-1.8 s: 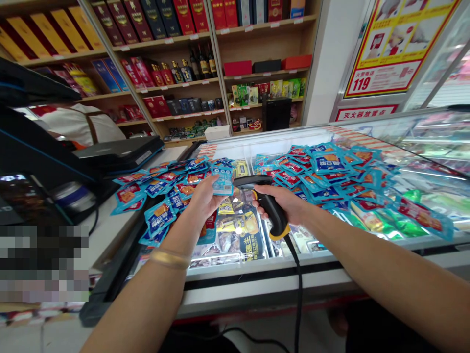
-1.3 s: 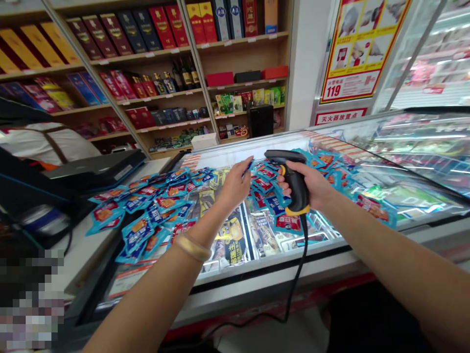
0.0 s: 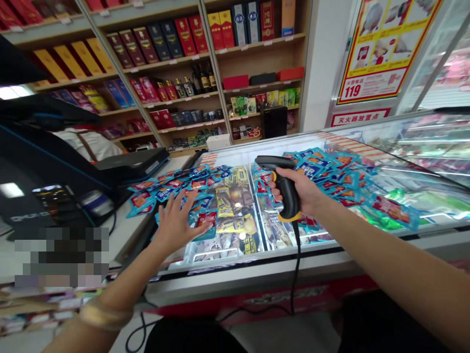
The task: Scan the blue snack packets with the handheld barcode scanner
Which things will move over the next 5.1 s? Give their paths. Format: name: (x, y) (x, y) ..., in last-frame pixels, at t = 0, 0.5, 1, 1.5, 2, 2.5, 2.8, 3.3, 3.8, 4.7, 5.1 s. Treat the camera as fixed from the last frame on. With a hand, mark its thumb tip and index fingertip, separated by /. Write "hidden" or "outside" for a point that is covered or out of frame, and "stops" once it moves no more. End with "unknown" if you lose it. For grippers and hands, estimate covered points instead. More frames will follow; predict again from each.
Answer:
black and yellow barcode scanner: (285, 186) (260, 192) (264, 194) (264, 195) (264, 195) (262, 197) (262, 196) (319, 169) (340, 170) (263, 199) (264, 196)
blue snack packet: hidden hidden hidden hidden (220, 180) (227, 184) (227, 183) (271, 164) (291, 169) hidden hidden
blue snack packet with red label: (206, 223) (214, 208) (223, 202) (223, 202) (223, 202) (223, 202) (223, 202) (223, 202) (223, 202) (224, 199) (227, 193)
left hand: (210, 221)/(198, 191) (224, 217)/(211, 194) (227, 199)/(217, 187) (205, 185)/(205, 182) (217, 183)/(211, 180) (224, 188)/(216, 186) (223, 189)/(217, 186) (270, 173)/(274, 166) (295, 181)/(290, 161) (227, 215)/(229, 195) (233, 198)/(230, 189)
right hand: (274, 171)/(274, 178) (250, 179)/(249, 185) (255, 181)/(254, 188) (254, 182)/(254, 189) (254, 182)/(253, 189) (252, 182)/(251, 190) (251, 181)/(251, 190) (310, 153)/(309, 160) (334, 153)/(330, 160) (252, 186)/(252, 193) (255, 183)/(254, 190)

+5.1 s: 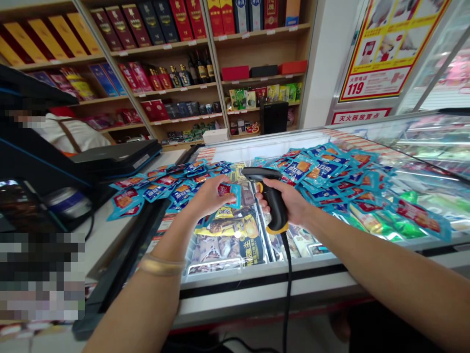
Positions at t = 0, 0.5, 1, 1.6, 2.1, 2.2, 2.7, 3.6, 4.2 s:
black and yellow barcode scanner: (272, 197) (273, 197) (273, 197) (273, 201) (286, 184) (306, 172) (379, 169) (263, 191) (266, 195)
blue snack packet with red label: (229, 193) (221, 181) (215, 180) (226, 183) (232, 170) (253, 157) hidden hidden hidden
left hand: (234, 198)/(231, 188) (223, 173)/(221, 176) (204, 163)/(226, 171) (217, 165)/(238, 178) (234, 157)/(237, 161) (258, 153)/(252, 152) (321, 158)/(312, 153) (214, 187)/(211, 179) (202, 172)/(205, 174)
right hand: (261, 182)/(260, 190) (262, 181)/(261, 190) (262, 180)/(259, 189) (258, 184)/(257, 195) (276, 166)/(274, 174) (298, 155)/(295, 163) (372, 150)/(367, 156) (251, 176)/(251, 183) (254, 180)/(253, 187)

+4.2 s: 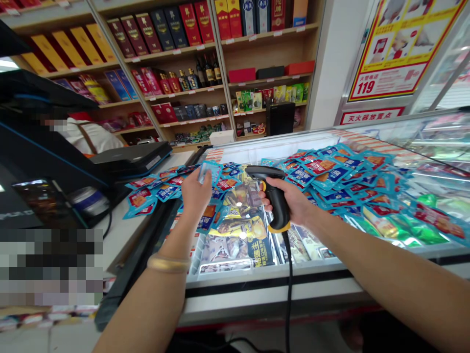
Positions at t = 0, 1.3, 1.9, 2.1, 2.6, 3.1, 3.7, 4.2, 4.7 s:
black and yellow barcode scanner: (275, 196) (273, 200) (272, 201) (274, 196) (364, 161) (357, 167) (269, 190) stops
blue snack packet: (205, 175) (236, 188) (237, 190) (239, 186) (310, 144) hidden hidden hidden hidden
blue snack packet: hidden hidden hidden hidden hidden hidden (230, 185) (227, 172) (234, 177)
left hand: (212, 173)/(215, 175) (237, 181)/(231, 181) (237, 182)/(233, 182) (238, 183)/(233, 180) (304, 154)/(308, 150) (278, 166)/(279, 152) (231, 191)/(227, 186) (221, 176)/(223, 179) (228, 179)/(231, 188)
right hand: (263, 180)/(263, 188) (259, 183)/(258, 193) (259, 183)/(260, 193) (262, 178)/(263, 188) (356, 142)/(351, 152) (350, 146)/(345, 156) (260, 176)/(260, 182) (261, 178)/(260, 185) (260, 178)/(259, 186)

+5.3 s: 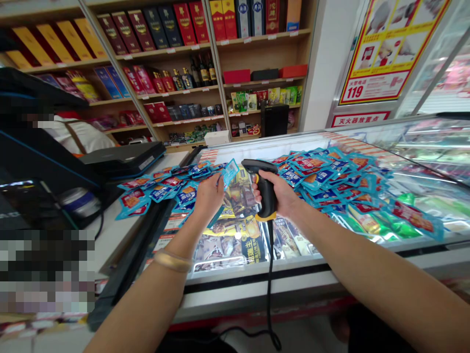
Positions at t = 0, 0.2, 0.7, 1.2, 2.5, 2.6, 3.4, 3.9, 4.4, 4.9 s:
black and yellow barcode scanner: (265, 187) (290, 172) (366, 165) (300, 167) (262, 192) (263, 192) (262, 193) (313, 159) (362, 163) (279, 169)
blue snack packet: (229, 174) (250, 157) hidden hidden hidden hidden hidden hidden hidden hidden
blue snack packet: hidden hidden hidden hidden (220, 176) (226, 177) (227, 179) (271, 150) hidden hidden
left hand: (223, 176)/(227, 179) (242, 166)/(244, 159) (325, 173)/(317, 156) (230, 195)/(220, 173) (220, 177)/(223, 179) (228, 178)/(230, 178) (228, 181)/(231, 179) (267, 157)/(269, 148) (327, 169)/(319, 152) (242, 180)/(233, 164)
right hand: (258, 172)/(257, 178) (284, 156)/(282, 162) (360, 148)/(356, 155) (292, 151)/(291, 158) (253, 178)/(253, 185) (254, 177)/(252, 185) (252, 178)/(251, 186) (307, 143)/(305, 149) (359, 146)/(353, 153) (274, 152)/(273, 160)

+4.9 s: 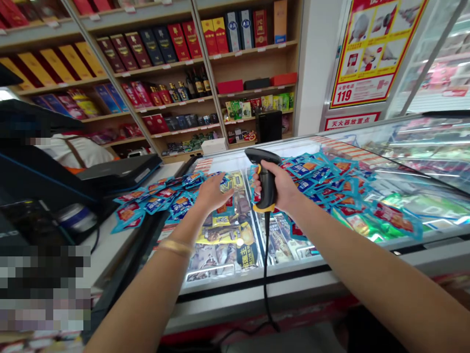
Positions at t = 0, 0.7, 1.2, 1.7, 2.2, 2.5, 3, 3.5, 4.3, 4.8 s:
black and yellow barcode scanner: (266, 178) (256, 198) (256, 198) (256, 196) (256, 196) (256, 195) (319, 162) (331, 160) (254, 198) (253, 200)
blue snack packet with red label: (225, 202) (225, 202) (216, 197) (208, 175) (220, 181) (222, 180) (279, 157) hidden hidden hidden
left hand: (234, 189)/(225, 174) (236, 213)/(226, 192) (211, 187)/(211, 183) (213, 180)/(211, 187) (224, 184)/(220, 196) (221, 185)/(220, 197) (269, 163)/(275, 156) (282, 171)/(277, 154) (212, 201)/(207, 201) (208, 202)/(207, 204)
right hand: (260, 162)/(259, 170) (247, 184)/(246, 190) (248, 183)/(247, 189) (249, 183)/(248, 189) (248, 181)/(248, 189) (248, 181)/(247, 189) (316, 147)/(312, 153) (329, 145)/(325, 152) (246, 184)/(246, 190) (245, 185)/(245, 192)

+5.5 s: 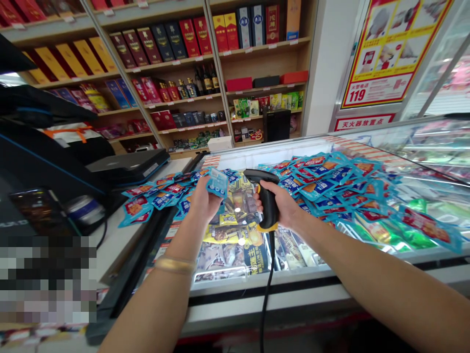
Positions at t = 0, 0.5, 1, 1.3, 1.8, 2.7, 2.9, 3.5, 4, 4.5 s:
black and yellow barcode scanner: (267, 198) (265, 201) (264, 202) (283, 180) (351, 165) (264, 194) (268, 196) (263, 203) (262, 209) (284, 181)
blue snack packet: (217, 182) (232, 188) (231, 188) (245, 175) hidden hidden hidden hidden hidden hidden
blue snack packet: hidden hidden hidden hidden hidden (211, 187) (214, 185) (220, 182) (220, 184) (238, 171)
left hand: (212, 178)/(219, 176) (236, 192)/(235, 185) (237, 190)/(236, 184) (248, 178)/(253, 166) (322, 180)/(312, 165) (225, 202)/(219, 200) (221, 190)/(223, 191) (214, 176)/(215, 172) (213, 175)/(212, 170) (244, 165)/(246, 159)
right hand: (259, 183)/(258, 189) (254, 185)/(254, 193) (254, 186)/(253, 195) (277, 164)/(275, 171) (348, 148)/(345, 154) (256, 178)/(256, 185) (259, 180)/(260, 187) (250, 189)/(252, 197) (246, 195)/(250, 203) (273, 166)/(273, 174)

